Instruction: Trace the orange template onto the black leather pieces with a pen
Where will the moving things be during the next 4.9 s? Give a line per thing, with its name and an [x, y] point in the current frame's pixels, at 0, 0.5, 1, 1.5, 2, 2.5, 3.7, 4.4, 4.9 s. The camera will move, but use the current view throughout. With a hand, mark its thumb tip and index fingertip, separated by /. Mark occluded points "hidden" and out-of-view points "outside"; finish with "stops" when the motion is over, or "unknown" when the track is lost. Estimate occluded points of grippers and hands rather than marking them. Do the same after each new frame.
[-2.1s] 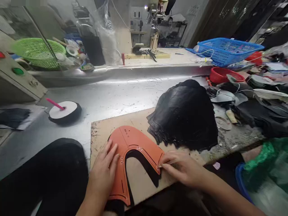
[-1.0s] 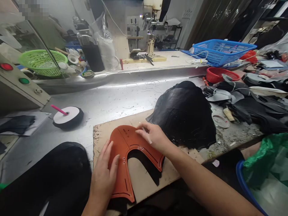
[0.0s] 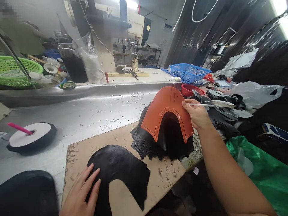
orange U-shaped template: [169, 104] [146, 130] [112, 171] [112, 169] [113, 167] stops
thin white marking pen: [200, 106] [176, 123] [126, 154] [128, 155] [130, 157] [129, 153] [138, 163] [133, 166] outside
left hand: [98, 182]/[99, 169] [89, 184]/[90, 168] [103, 190]/[103, 172] [102, 186]/[104, 170] [99, 185]/[105, 168] [100, 184]/[106, 168] stops
right hand: [182, 102]/[183, 103] [159, 120]/[161, 119] [127, 161]/[120, 160] [130, 161]/[121, 159] [130, 160]/[124, 158] [131, 161]/[122, 155] [127, 167]/[127, 176] [127, 168]/[126, 173] outside

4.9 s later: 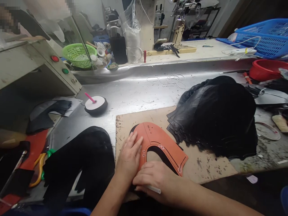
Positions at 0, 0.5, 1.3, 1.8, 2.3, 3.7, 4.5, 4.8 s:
orange U-shaped template: [150, 139] [151, 137] [150, 137] [162, 131] [185, 131] [147, 142] [146, 140] [145, 140]
thin white marking pen: [151, 188] [195, 160] [160, 124] [190, 122] [222, 114] [161, 138] [163, 151] [151, 156]
left hand: [139, 146]/[143, 138] [140, 145]/[143, 136] [138, 144]/[142, 135] [135, 144]/[134, 131] [132, 144]/[133, 133] [137, 146]/[140, 138] stops
right hand: [136, 190]/[133, 190] [186, 160]/[183, 167] [154, 124]/[154, 120] [171, 116]/[170, 117] [195, 108]/[192, 109] [157, 136]/[151, 135] [150, 151]/[142, 147] [142, 156]/[140, 159]

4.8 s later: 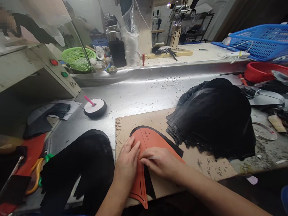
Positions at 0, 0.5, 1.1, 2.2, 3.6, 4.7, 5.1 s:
orange U-shaped template: [145, 143] [146, 143] [145, 143] [147, 145] [148, 143] [154, 143] [213, 109]
thin white marking pen: [152, 158] [152, 159] [151, 159] [163, 158] [191, 149] [179, 134] [273, 107]
U-shaped black leather piece: [146, 170] [146, 170] [146, 170] [146, 170] [146, 170] [146, 170] [148, 138]
left hand: [137, 150]/[140, 142] [137, 150]/[140, 142] [137, 150]/[140, 142] [138, 150]/[141, 142] [139, 148]/[140, 140] [132, 148]/[129, 135] [132, 148]/[129, 136]
right hand: [143, 159]/[141, 163] [143, 159]/[143, 163] [145, 160]/[144, 163] [156, 158]/[153, 163] [181, 146]/[174, 148] [168, 126]/[169, 128] [235, 96]/[237, 98]

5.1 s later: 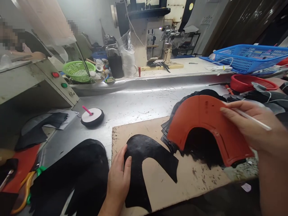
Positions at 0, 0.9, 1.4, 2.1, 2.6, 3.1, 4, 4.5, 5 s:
orange U-shaped template: [202, 118] [143, 150] [143, 149] [143, 149] [144, 149] [144, 149] [145, 150] [146, 148] [144, 148]
thin white marking pen: [250, 118] [157, 148] [165, 156] [148, 164] [166, 150] [163, 151] [163, 198] [188, 171] [171, 145]
left hand: [129, 157]/[126, 146] [136, 158]/[136, 148] [137, 158]/[136, 148] [135, 159]/[136, 149] [137, 158]/[136, 148] [137, 159]/[136, 148] [138, 160]/[136, 149] [138, 157]/[136, 147] [137, 157]/[136, 148]
right hand: [219, 107]/[221, 108] [152, 145]/[149, 145] [150, 151]/[143, 145] [140, 168]/[138, 170] [159, 151]/[158, 158] [156, 151]/[155, 156] [156, 202]/[154, 208] [182, 172]/[177, 177] [166, 141]/[160, 140]

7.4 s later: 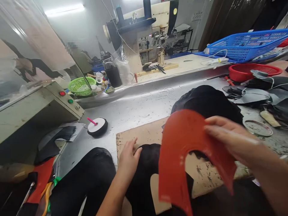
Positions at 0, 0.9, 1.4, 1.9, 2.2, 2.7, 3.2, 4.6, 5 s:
thin white marking pen: hidden [169, 163] [171, 163] [158, 176] [157, 177] [157, 181] [166, 169] outside outside
U-shaped black leather piece: [148, 160] [161, 149] stops
left hand: [139, 148]/[139, 139] [142, 168]/[144, 155] [144, 167]/[145, 155] [144, 168]/[145, 156] stops

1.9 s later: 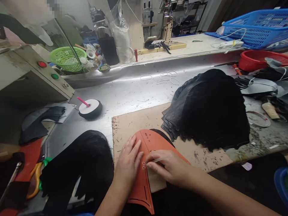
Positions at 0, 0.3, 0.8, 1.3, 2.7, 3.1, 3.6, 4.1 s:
thin white marking pen: [155, 161] [154, 161] [153, 164] [164, 153] [150, 207] [175, 212] [199, 176] [204, 158]
right hand: [150, 163]/[146, 166] [144, 163]/[142, 166] [145, 165]/[144, 169] [156, 156]/[156, 163] [134, 215]/[132, 213] [161, 210]/[156, 213] [192, 178]/[187, 182] [193, 155]/[189, 158]

